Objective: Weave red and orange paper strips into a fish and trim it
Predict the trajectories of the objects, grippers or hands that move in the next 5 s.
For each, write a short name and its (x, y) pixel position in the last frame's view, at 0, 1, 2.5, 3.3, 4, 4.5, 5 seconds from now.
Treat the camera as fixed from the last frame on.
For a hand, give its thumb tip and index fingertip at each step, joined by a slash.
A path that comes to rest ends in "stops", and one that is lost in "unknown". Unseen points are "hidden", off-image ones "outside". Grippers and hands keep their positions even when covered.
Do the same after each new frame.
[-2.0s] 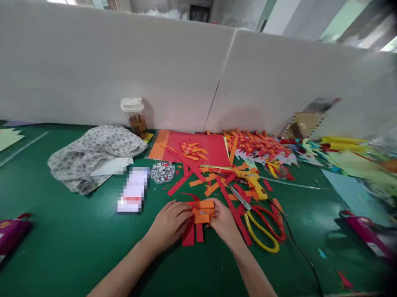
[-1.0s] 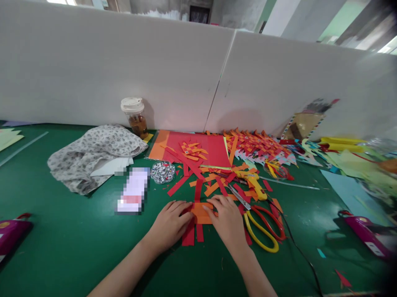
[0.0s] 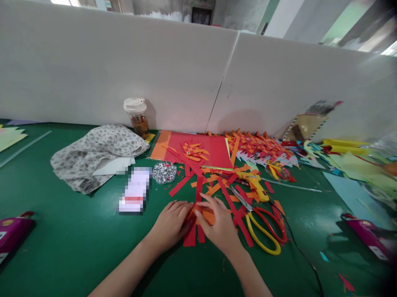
left hand: (190, 219)/(195, 208) (190, 219)/(195, 212) (190, 220)/(194, 212) (188, 217)/(195, 214) (189, 216)/(195, 213) (187, 223)/(193, 220) (192, 228)/(198, 223)
right hand: (200, 211)/(200, 195) (213, 219)/(214, 220) (204, 230)/(192, 212) (215, 205)/(207, 191) (205, 216)/(199, 203) (211, 223)/(200, 202) (217, 217)/(208, 201)

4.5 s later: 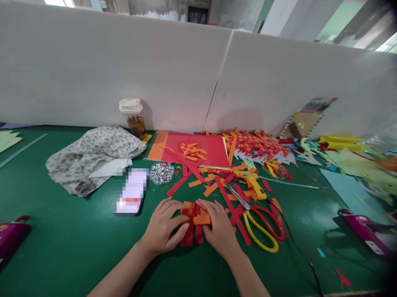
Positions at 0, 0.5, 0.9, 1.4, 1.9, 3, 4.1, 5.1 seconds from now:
red and orange woven paper piece: (194, 219) (196, 218) (196, 219) (195, 219) (198, 219) (198, 222) (202, 220) (207, 224)
left hand: (184, 223)/(191, 221) (189, 228)/(196, 222) (184, 216)/(190, 214) (178, 206)/(178, 205) (199, 216)/(198, 197) (200, 214)/(200, 207) (202, 209)/(195, 209) (203, 218)/(200, 216)
right hand: (208, 222)/(197, 202) (214, 216)/(205, 201) (222, 217)/(217, 203) (218, 213)/(218, 202) (208, 210)/(210, 196) (207, 209)/(206, 205) (210, 204)/(211, 188) (207, 206)/(211, 191)

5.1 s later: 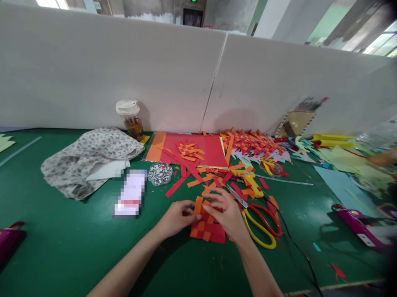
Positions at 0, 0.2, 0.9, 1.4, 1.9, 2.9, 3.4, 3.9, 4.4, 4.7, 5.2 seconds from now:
red and orange woven paper piece: (207, 223) (204, 224) (203, 223) (199, 216) (197, 219) (196, 214) (198, 216) (198, 220) (199, 218) (201, 211) (206, 217)
left hand: (203, 217)/(199, 215) (203, 217)/(202, 219) (204, 218)/(204, 217) (201, 209)/(201, 205) (198, 208)/(198, 210) (199, 207)/(196, 205) (203, 212)/(196, 205) (204, 216)/(199, 205) (198, 207)/(197, 210) (199, 207)/(197, 197) (198, 213)/(196, 203)

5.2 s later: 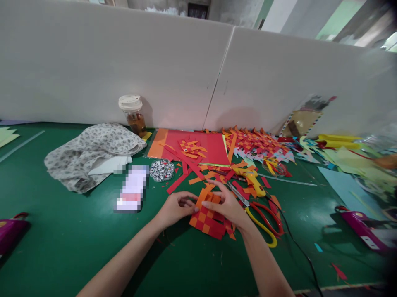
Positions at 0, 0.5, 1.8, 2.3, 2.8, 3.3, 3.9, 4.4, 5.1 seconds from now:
red and orange woven paper piece: (207, 214) (207, 209) (209, 207) (206, 209) (203, 209) (202, 210) (194, 199) stops
left hand: (200, 210)/(197, 201) (199, 205)/(195, 198) (201, 205)/(198, 201) (200, 203)/(194, 206) (202, 208)/(201, 201) (202, 210)/(202, 204) (195, 197)/(194, 190) (192, 193)/(193, 191) (191, 191)/(192, 189)
right hand: (205, 202)/(208, 181) (202, 191)/(207, 178) (205, 190)/(210, 178) (204, 195)/(208, 179) (202, 196)/(205, 180) (204, 197)/(206, 180) (202, 194)/(207, 177) (199, 194)/(202, 187) (202, 191)/(200, 190)

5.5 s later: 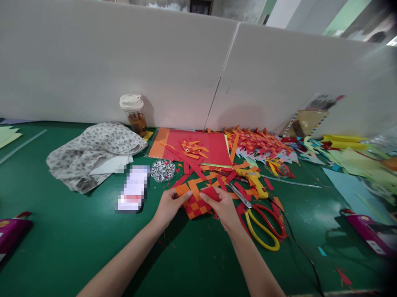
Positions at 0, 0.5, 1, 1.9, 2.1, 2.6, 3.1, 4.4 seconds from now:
red and orange woven paper piece: (195, 201) (195, 202) (200, 209) (198, 207) (191, 193) (184, 188) (186, 189) (194, 203)
left hand: (191, 192)/(193, 192) (192, 191)/(192, 192) (200, 207)/(199, 194) (202, 207)/(197, 193) (191, 192)/(185, 185) (183, 186)/(178, 183) (187, 189)/(184, 184) (194, 195)/(193, 190)
right hand: (201, 194)/(201, 191) (201, 195)/(201, 193) (204, 198)/(206, 185) (201, 195)/(205, 183) (210, 188)/(213, 184) (193, 199)/(196, 194) (196, 198)/(196, 198) (202, 194)/(211, 178)

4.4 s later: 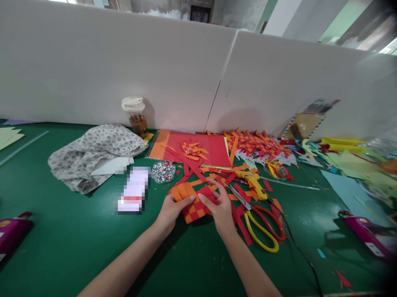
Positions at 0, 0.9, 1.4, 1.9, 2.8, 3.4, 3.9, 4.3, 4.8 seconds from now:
red and orange woven paper piece: (194, 204) (193, 203) (192, 202) (194, 205) (192, 201) (192, 201) (189, 196) stops
right hand: (202, 194)/(211, 179) (200, 194)/(201, 192) (200, 197)/(205, 184) (200, 197)/(205, 185) (201, 197)/(207, 182) stops

